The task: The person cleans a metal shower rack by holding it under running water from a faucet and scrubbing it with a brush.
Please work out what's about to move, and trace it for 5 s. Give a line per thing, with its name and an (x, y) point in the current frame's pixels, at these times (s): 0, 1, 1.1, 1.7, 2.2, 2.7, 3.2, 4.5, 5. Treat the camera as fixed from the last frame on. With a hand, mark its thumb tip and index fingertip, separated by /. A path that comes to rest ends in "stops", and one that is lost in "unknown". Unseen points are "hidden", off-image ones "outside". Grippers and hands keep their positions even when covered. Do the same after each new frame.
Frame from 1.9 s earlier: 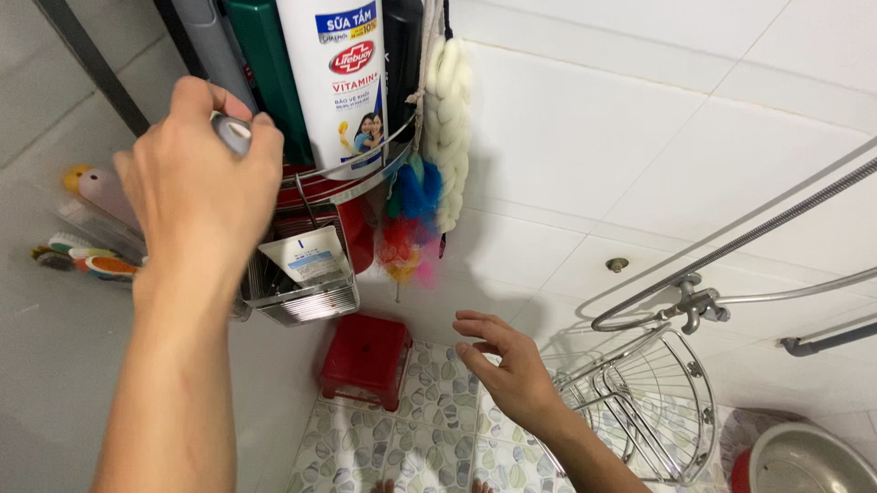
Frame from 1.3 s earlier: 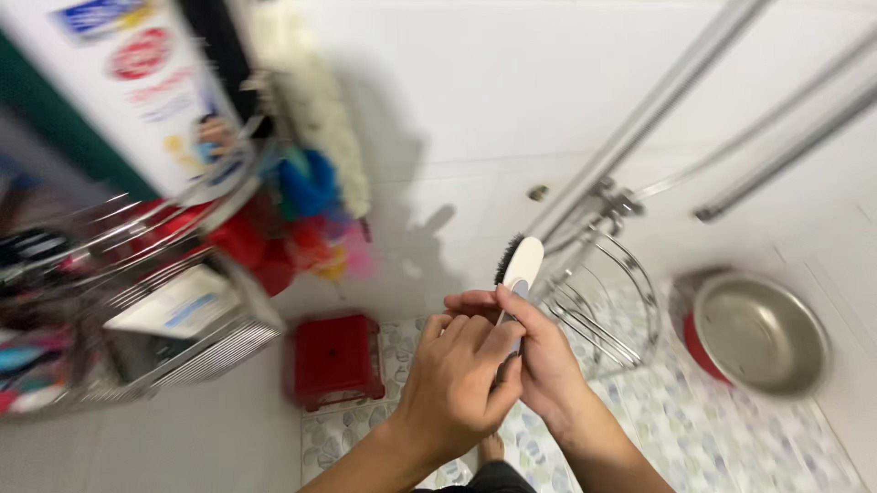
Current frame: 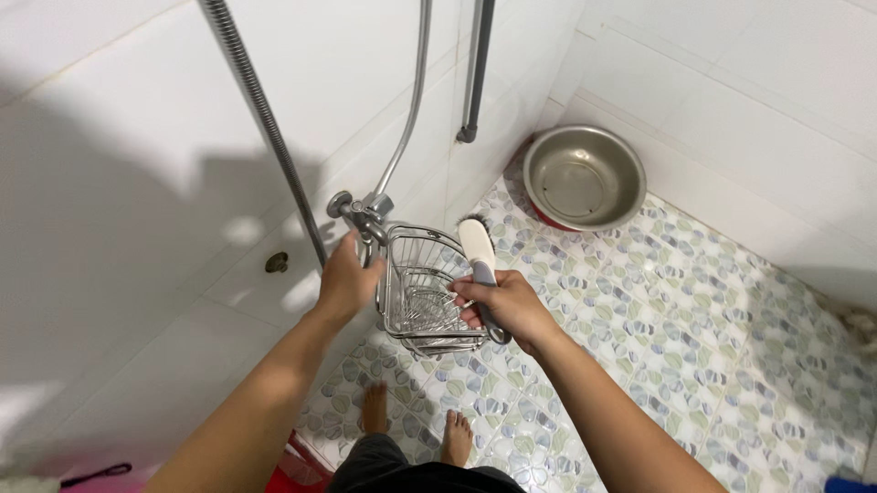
white and grey scrub brush: (484, 274) (439, 260) (435, 261) (427, 264) (426, 261) (431, 268) (487, 287) (459, 292) (440, 311)
chrome wire corner shower rack: (432, 290) (432, 290) (432, 290) (432, 290) (432, 290) (432, 290) (432, 290) (419, 245) (424, 251)
chrome faucet handle: (378, 205) (395, 214) (393, 213) (395, 214) (395, 214) (395, 211) (371, 191) stops
left hand: (381, 260)/(355, 232) (398, 252)/(395, 242) (396, 253)/(394, 241) (403, 236)/(399, 232) (410, 229)/(400, 231) (412, 226)/(397, 216) (381, 268)/(387, 265) (385, 295)/(369, 264) (366, 283)/(371, 283)
right hand: (460, 285)/(453, 290) (422, 254)/(413, 254) (418, 256)/(408, 259) (414, 256)/(405, 262) (412, 259)/(401, 260) (412, 264)/(405, 272) (464, 307)/(470, 307) (457, 312)/(470, 306) (444, 334)/(451, 330)

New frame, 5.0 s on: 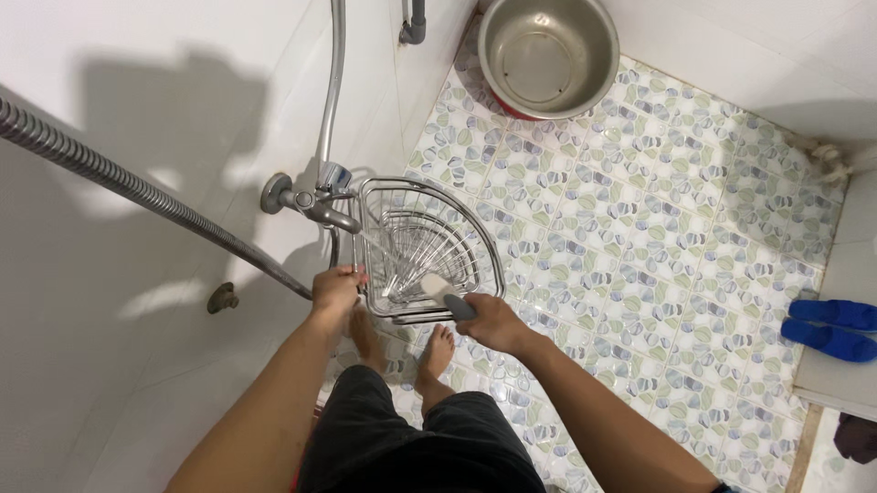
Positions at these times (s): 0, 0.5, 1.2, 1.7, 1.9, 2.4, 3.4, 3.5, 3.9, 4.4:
white and grey scrub brush: (451, 300) (418, 251) (405, 293) (408, 294) (417, 275) (403, 287) (412, 232) (412, 246) (407, 261) (402, 292)
chrome wire corner shower rack: (425, 251) (399, 243) (344, 251) (326, 264) (322, 271) (310, 291) (294, 311) (297, 313) (285, 320) (281, 328)
left hand: (359, 273)/(363, 269) (359, 274)/(365, 256) (362, 314)/(369, 298) (361, 322)/(363, 301) (367, 325)/(365, 301) (362, 330)/(369, 310) stops
right hand: (460, 328)/(465, 316) (415, 281)/(431, 272) (414, 301)/(414, 302) (418, 303)/(424, 300) (430, 287)/(437, 283) (413, 300)/(416, 282) (419, 242)/(425, 239) (415, 255)/(425, 249) (420, 273)/(425, 269) (409, 301)/(413, 295)

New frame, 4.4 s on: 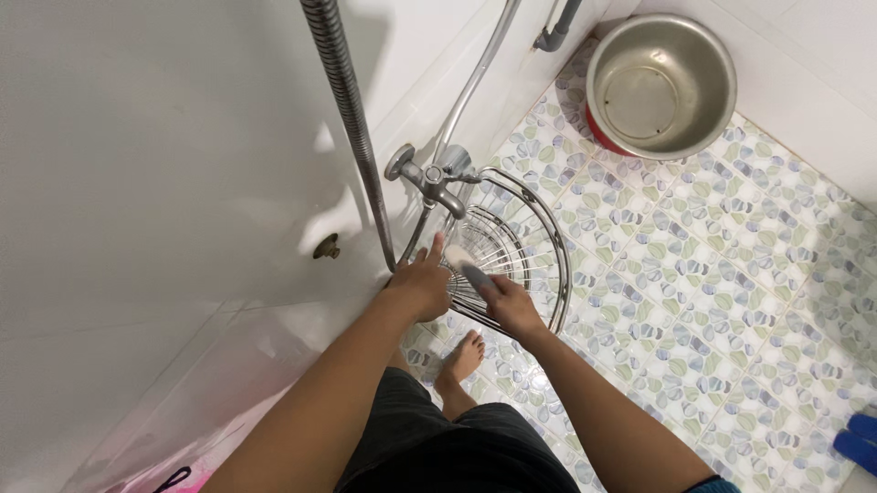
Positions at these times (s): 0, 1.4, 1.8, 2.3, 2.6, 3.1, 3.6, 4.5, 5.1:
white and grey scrub brush: (473, 274) (526, 297) (515, 304) (495, 298) (512, 253) (495, 213) (533, 222) (543, 290) (515, 286)
chrome wire corner shower rack: (502, 252) (499, 254) (509, 249) (508, 251) (511, 254) (517, 260) (508, 257) stops
left hand: (439, 297)/(445, 280) (488, 341)/(465, 298) (476, 295)/(452, 250) (457, 284)/(446, 230) (455, 259)/(438, 234) (447, 234)/(455, 232) (444, 216)/(452, 209) (475, 260)/(457, 269) (447, 299)/(432, 246)
right hand: (480, 284)/(480, 280) (542, 313)/(554, 303) (519, 321)/(532, 320) (492, 317)/(500, 333) (510, 270)/(503, 263) (470, 215)/(465, 208) (506, 215)/(502, 217) (522, 311)/(525, 313) (506, 306)/(516, 302)

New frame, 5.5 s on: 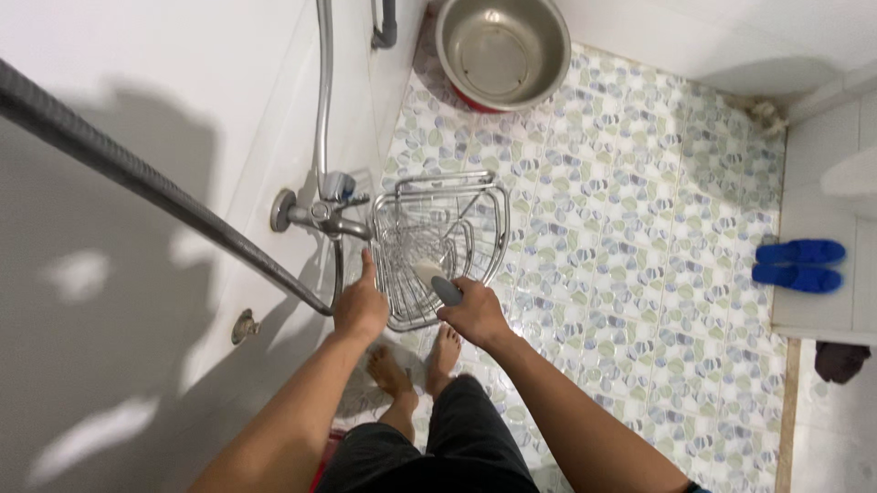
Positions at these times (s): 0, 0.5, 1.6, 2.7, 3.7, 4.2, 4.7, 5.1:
white and grey scrub brush: (441, 286) (441, 277) (409, 262) (410, 265) (413, 227) (407, 256) (400, 291) (408, 242)
left hand: (375, 297)/(363, 249) (361, 280)/(366, 230) (372, 302)/(366, 262) (366, 320)/(365, 280) (347, 323)/(356, 278) (349, 322)/(357, 279) (354, 323)/(360, 281) (347, 322)/(361, 280)
right hand: (442, 312)/(452, 287) (439, 300)/(448, 275) (423, 283)/(419, 251) (424, 282)/(422, 259) (422, 239)/(427, 220) (420, 268)/(422, 250) (417, 301)/(419, 280) (419, 257)/(418, 238)

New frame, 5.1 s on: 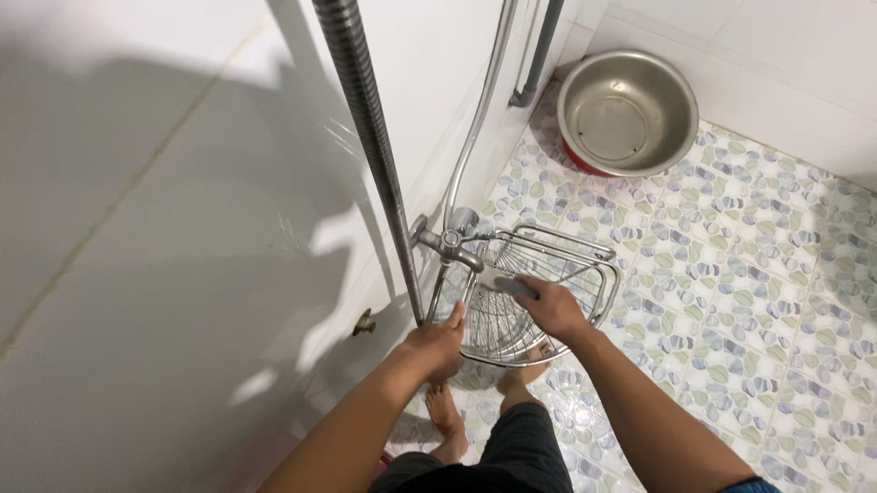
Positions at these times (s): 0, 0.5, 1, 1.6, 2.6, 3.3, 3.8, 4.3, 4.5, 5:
white and grey scrub brush: (507, 285) (496, 328) (492, 306) (507, 278) (488, 332) (497, 302) (517, 299) (534, 311) stops
chrome wire corner shower rack: (537, 294) (537, 294) (539, 299) (539, 298) (541, 296) (537, 288) (557, 287) stops
left hand: (444, 354)/(459, 315) (447, 357)/(462, 318) (446, 358)/(464, 320) (447, 363)/(464, 323) (472, 351)/(466, 309) (471, 335)/(464, 297) (489, 256)/(486, 242) (490, 227)/(471, 231) (486, 215)/(469, 225) (483, 209)/(469, 219)
right hand: (517, 302)/(516, 282) (512, 349)/(512, 319) (502, 325)/(506, 297) (517, 294)/(522, 272) (495, 341)/(497, 321) (509, 318)/(516, 303) (527, 312)/(536, 302) (543, 326)/(552, 317) (543, 329)/(552, 321) (543, 333)/(554, 325)

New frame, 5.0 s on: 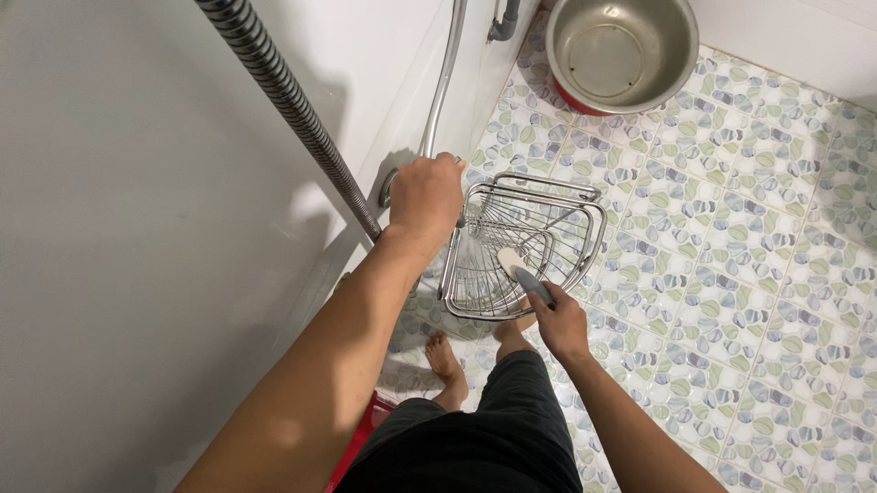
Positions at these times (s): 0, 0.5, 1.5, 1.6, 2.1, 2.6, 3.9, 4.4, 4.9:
white and grey scrub brush: (525, 277) (523, 277) (505, 283) (513, 268) (509, 239) (505, 226) (508, 269) (483, 223) (487, 259)
chrome wire corner shower rack: (521, 246) (521, 246) (521, 246) (521, 246) (521, 246) (521, 246) (536, 206) (542, 207) (534, 227)
chrome faucet handle: (449, 160) (451, 160) (463, 185) (461, 184) (459, 183) (468, 177) (441, 160) stops
left hand: (464, 165)/(450, 176) (463, 165)/(451, 178) (453, 206)/(458, 201) (453, 208)/(458, 205) (453, 209)/(458, 207) (466, 215)/(467, 207) (456, 208)/(469, 219) (445, 260)/(443, 213) (439, 291)/(442, 231)
right hand: (532, 293)/(544, 284) (531, 295)/(544, 287) (513, 295)/(517, 298) (516, 286)/(513, 292) (490, 240)/(489, 241) (495, 233)/(491, 235) (512, 290)/(522, 268) (481, 239)/(493, 220) (496, 271)/(497, 249)

